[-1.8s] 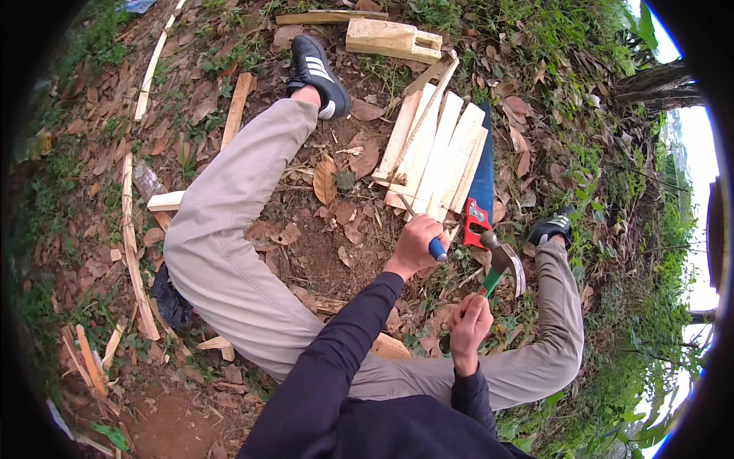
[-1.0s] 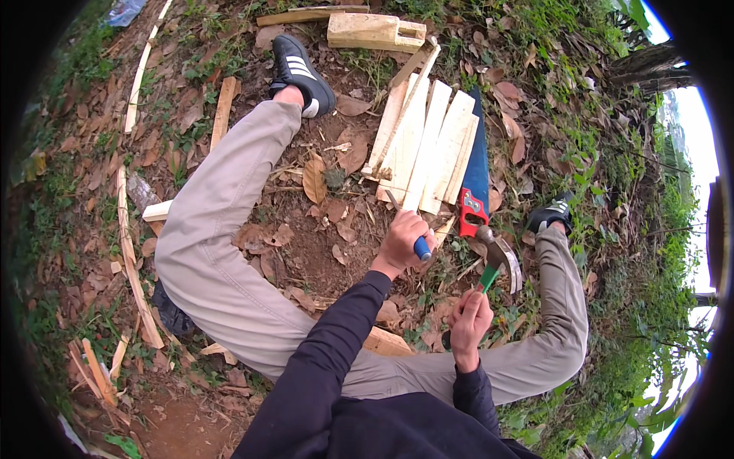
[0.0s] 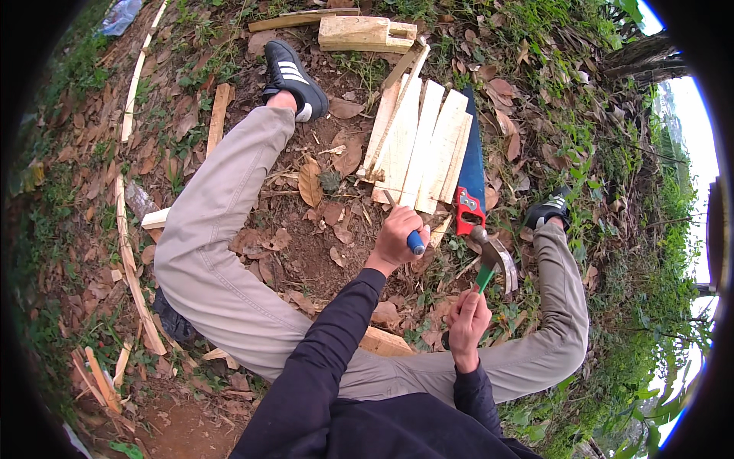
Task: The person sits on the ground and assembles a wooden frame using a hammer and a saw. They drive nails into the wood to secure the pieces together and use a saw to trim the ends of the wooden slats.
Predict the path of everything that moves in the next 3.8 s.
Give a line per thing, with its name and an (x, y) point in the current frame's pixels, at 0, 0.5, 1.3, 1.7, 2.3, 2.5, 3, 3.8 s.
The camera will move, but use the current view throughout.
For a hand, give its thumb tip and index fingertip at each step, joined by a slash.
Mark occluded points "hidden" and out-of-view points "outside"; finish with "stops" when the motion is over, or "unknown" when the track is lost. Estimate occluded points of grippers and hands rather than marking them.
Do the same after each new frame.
claw hammer with green and black handle: (485, 275) (485, 276) (483, 277) (482, 277) (479, 281) (479, 281) (467, 281) (456, 306)
right hand: (475, 292)/(460, 305) (474, 293)/(460, 305) (474, 293)/(460, 305) (473, 293)/(459, 306) (468, 296)/(455, 306) (469, 296)/(455, 306) (458, 298)/(451, 305) (439, 309)/(441, 308)

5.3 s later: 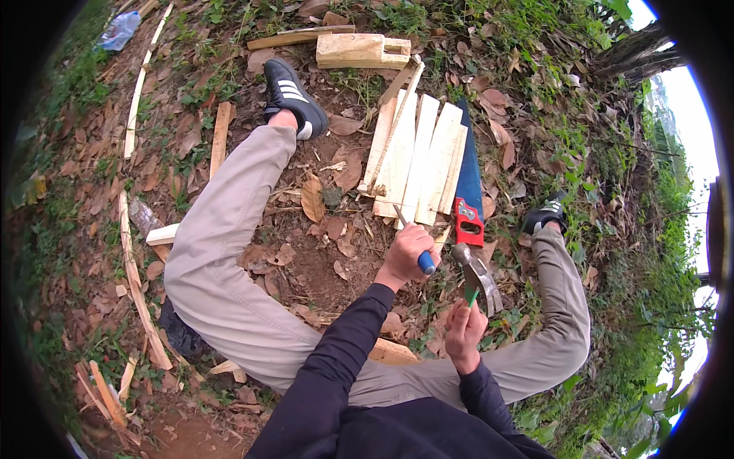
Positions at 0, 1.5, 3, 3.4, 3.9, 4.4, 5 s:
claw hammer with green and black handle: (473, 291) (461, 295) (463, 313) (443, 280) (451, 281) (467, 274) (495, 269)
chisel with blue handle: (416, 244) (403, 234) (404, 231) (402, 226) (400, 226) (409, 233) (422, 242)
left hand: (435, 248)/(424, 251) (420, 232)/(409, 237) (419, 229)/(410, 235) (419, 224)/(410, 230) (419, 223)/(409, 230) (425, 233)/(417, 237) (433, 254)/(432, 253)
right hand: (463, 305)/(455, 313) (450, 309)/(450, 305) (445, 309)/(454, 311) (439, 294)/(443, 295) (440, 297)/(446, 297) (458, 288)/(461, 294) (482, 282)/(475, 289)

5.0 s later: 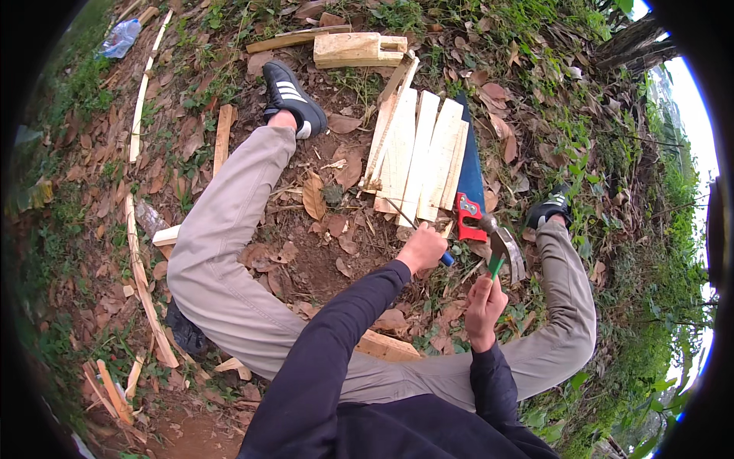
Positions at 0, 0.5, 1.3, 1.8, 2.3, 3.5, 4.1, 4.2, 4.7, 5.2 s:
claw hammer with green and black handle: (495, 263) (497, 261) (475, 266) (430, 280) (439, 281) (456, 283) (439, 277) (452, 297) (461, 259) (480, 256)
chisel with blue handle: (424, 238) (404, 232) (392, 231) (392, 226) (395, 225) (400, 228) (396, 221) (398, 224) (399, 218) (427, 222)
left hand: (435, 250)/(435, 249) (421, 232)/(413, 236) (410, 228)/(399, 233) (409, 224)/(399, 228) (410, 223)/(401, 229) (417, 225)/(407, 231) (410, 218)/(402, 224) (413, 220)/(405, 227) (416, 216)/(406, 222) (448, 230)/(441, 233)
right hand: (483, 276)/(476, 283) (484, 276)/(474, 285) (468, 280)/(463, 282) (435, 298)/(444, 299) (432, 290)/(446, 292) (444, 294)/(455, 290) (436, 293)/(449, 291) (439, 294)/(452, 293) (454, 268)/(462, 274) (474, 266)/(476, 267)

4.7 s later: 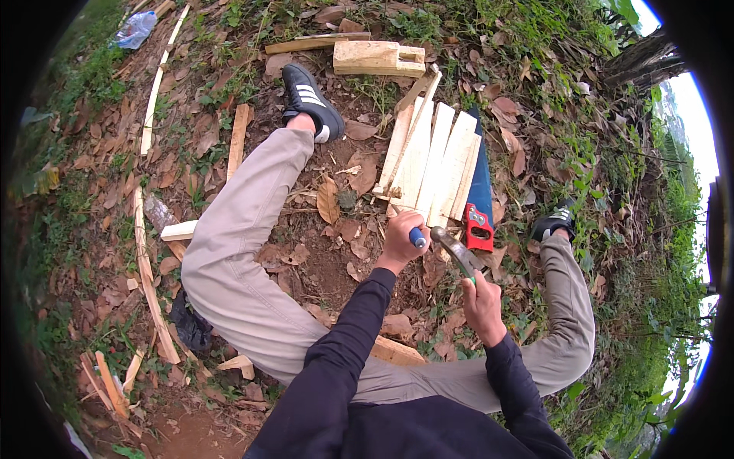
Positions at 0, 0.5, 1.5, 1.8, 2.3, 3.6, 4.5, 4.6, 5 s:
claw hammer with green and black handle: (468, 271) (487, 268) (485, 269) (474, 275) (454, 289) (474, 307) (496, 257) (480, 256) (466, 291)
chisel with blue handle: (409, 229) (435, 234) (416, 239) (411, 235) (413, 238) (416, 235) (444, 259) (433, 269) (436, 274)
left hand: (426, 228)/(416, 233) (455, 242)/(449, 245) (431, 238)/(423, 242) (424, 231)/(418, 237) (429, 239)/(420, 244) (431, 233)/(422, 238) (454, 274)/(456, 269) (446, 275)/(446, 271) (442, 282)/(441, 271)
right hand: (462, 279)/(469, 285) (481, 278)/(482, 279) (477, 281)/(477, 279) (468, 285)/(473, 289) (455, 302)/(464, 305) (453, 296)/(459, 299) (489, 266)/(491, 271) (476, 267)/(484, 276) (443, 288)/(451, 280)

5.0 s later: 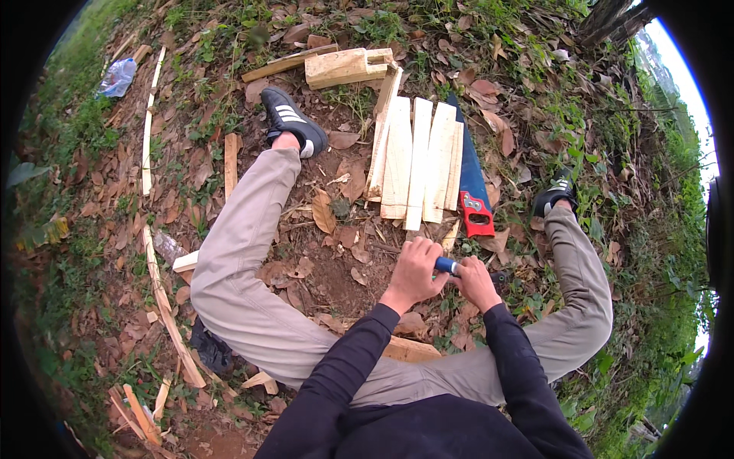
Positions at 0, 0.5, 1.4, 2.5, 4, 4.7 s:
claw hammer with green and black handle: (473, 275) (443, 273) stops
chisel with blue handle: (438, 263) (445, 235) (438, 207) (430, 218) (399, 234) (396, 233)
left hand: (443, 270)/(439, 258) (417, 258)/(419, 243) (386, 221)/(379, 215) (387, 223)/(381, 216) (320, 217)/(327, 220) (336, 215)/(346, 218)
right hand: (449, 276)/(456, 267) (440, 233)/(441, 237) (438, 211)/(444, 209) (419, 217)/(433, 219) (392, 234)/(400, 242) (388, 230)/(397, 238)

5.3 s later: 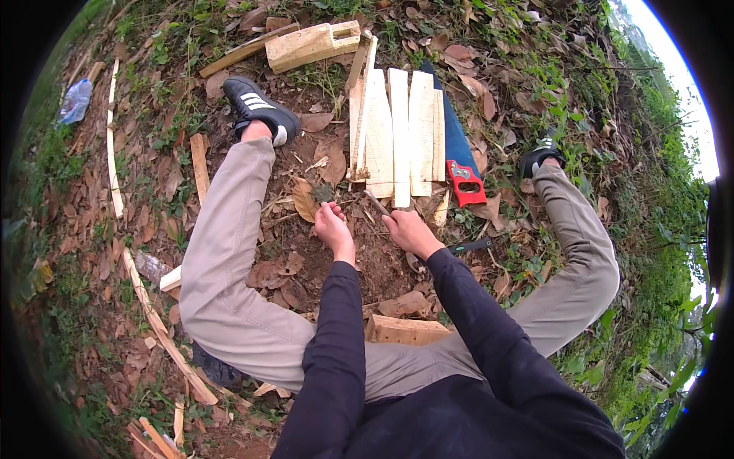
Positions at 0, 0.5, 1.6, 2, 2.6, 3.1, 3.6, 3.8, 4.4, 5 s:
chisel with blue handle: (392, 218) (398, 209) (416, 208) (399, 207) (466, 229) (496, 194) (508, 185) stops
rectangular wooden frame: (362, 106) (362, 106) (362, 106) (362, 106) (362, 106) (362, 106) (362, 101) (402, 69) (485, 134) (491, 128)
hand saw with blue blade and red handle: (456, 142) (456, 142) (456, 142) (456, 142) (456, 142) (456, 142) (452, 135) (447, 134) (445, 118) (480, 127)
left hand: (322, 202)/(333, 204) (353, 201)/(353, 197) (369, 198)/(361, 197) (370, 198)/(361, 197) (422, 210)/(412, 194) (317, 81)/(304, 94) (370, 97)/(362, 105) (409, 48)/(392, 64) (522, 160)/(508, 162) (528, 148)/(510, 151)
right hand: (385, 216)/(395, 224) (391, 205)/(401, 216) (410, 205)/(420, 216) (392, 203)/(403, 212) (460, 216)/(462, 230) (491, 195)/(499, 193) (441, 197)/(454, 187) (441, 203)/(451, 190) (449, 195)/(451, 186) (391, 211)/(420, 182)

